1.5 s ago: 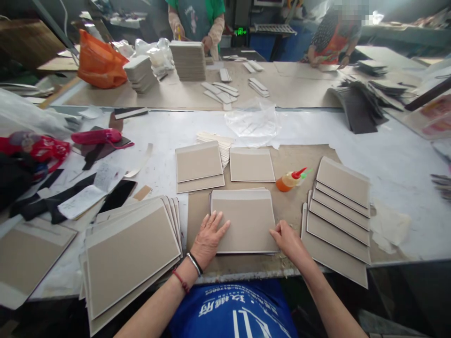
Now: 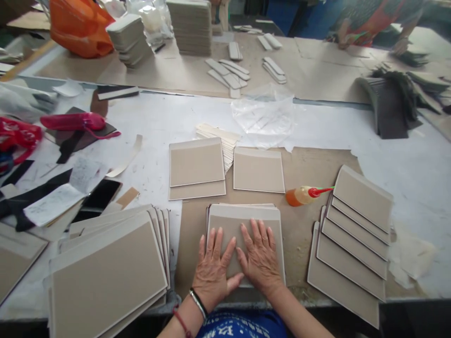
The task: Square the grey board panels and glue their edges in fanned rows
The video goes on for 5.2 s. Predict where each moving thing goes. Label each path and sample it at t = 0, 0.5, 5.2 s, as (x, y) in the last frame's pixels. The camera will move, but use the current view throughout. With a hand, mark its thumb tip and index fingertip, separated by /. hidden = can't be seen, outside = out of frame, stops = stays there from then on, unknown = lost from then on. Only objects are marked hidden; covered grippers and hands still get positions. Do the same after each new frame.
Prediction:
right hand: (243, 248)/(242, 227) (248, 244)/(251, 223) unknown

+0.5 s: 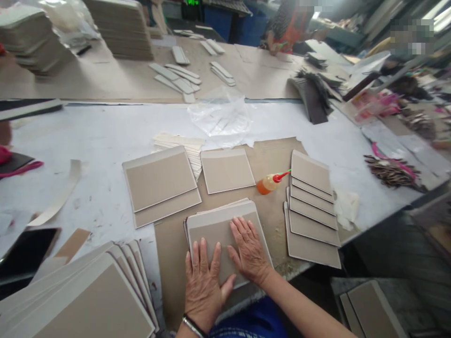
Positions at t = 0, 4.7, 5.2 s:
stack of grey board panels: (217, 208) hidden (372, 310)

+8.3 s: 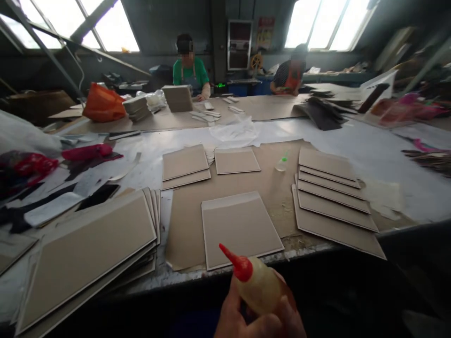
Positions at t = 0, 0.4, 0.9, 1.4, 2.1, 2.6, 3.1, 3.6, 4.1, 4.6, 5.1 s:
glue bottle with red nozzle: (255, 282) (307, 277) (298, 282) (265, 277) (252, 265) (253, 267) (252, 266) (254, 264) (257, 263) (267, 263) (308, 260)
left hand: (271, 325)/(260, 268) (216, 264)/(220, 244) (218, 253)/(222, 233) (201, 257)/(210, 250) (203, 263)/(212, 254) stops

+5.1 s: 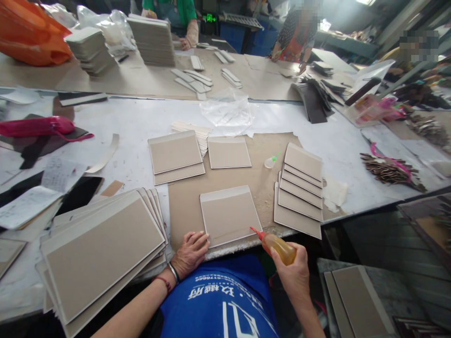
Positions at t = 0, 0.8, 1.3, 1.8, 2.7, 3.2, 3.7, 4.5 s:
glue bottle with red nozzle: (277, 247) (250, 243) (272, 234) (292, 226) (243, 226) (236, 223) stops
grey board panel: (229, 152) (229, 152) (230, 150) (233, 150) (222, 196) stops
left hand: (206, 253)/(211, 246) (205, 242)/(213, 234) (217, 162)/(212, 159) (222, 152)/(219, 154) (203, 214)/(201, 219) stops
right hand: (275, 249)/(287, 246) (256, 241)/(254, 236) unknown

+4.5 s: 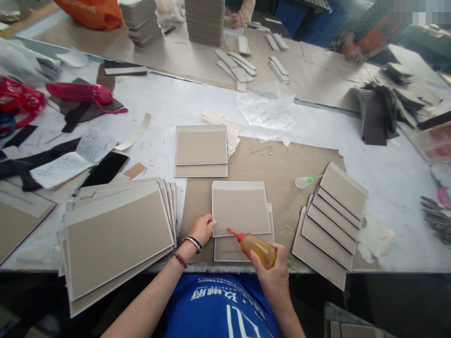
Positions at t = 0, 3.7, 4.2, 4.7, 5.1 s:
glue bottle with red nozzle: (256, 249) hidden hidden (286, 233) (258, 203)
grey board panel: (240, 207) (240, 222) stops
grey board panel: (202, 145) (202, 145) (202, 145) (202, 145) (239, 172)
left hand: (215, 221)/(212, 228) (243, 144)/(238, 129) unknown

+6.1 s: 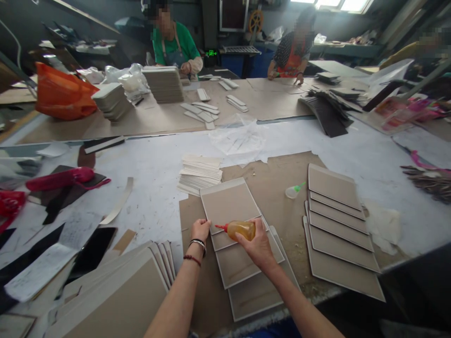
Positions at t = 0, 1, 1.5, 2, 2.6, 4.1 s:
glue bottle with red nozzle: (240, 230) (275, 221) (273, 227) (280, 242) (279, 249) (257, 246)
left hand: (208, 217)/(208, 221) (208, 217)/(207, 222) (207, 214)/(206, 216) (205, 200)/(204, 202) (207, 201)/(206, 202) (209, 203)/(207, 206)
right hand: (240, 233)/(248, 225) (272, 223)/(282, 218) (272, 225)/(281, 222) (283, 238)/(281, 233) (282, 247)/(283, 241) (258, 248)/(265, 241)

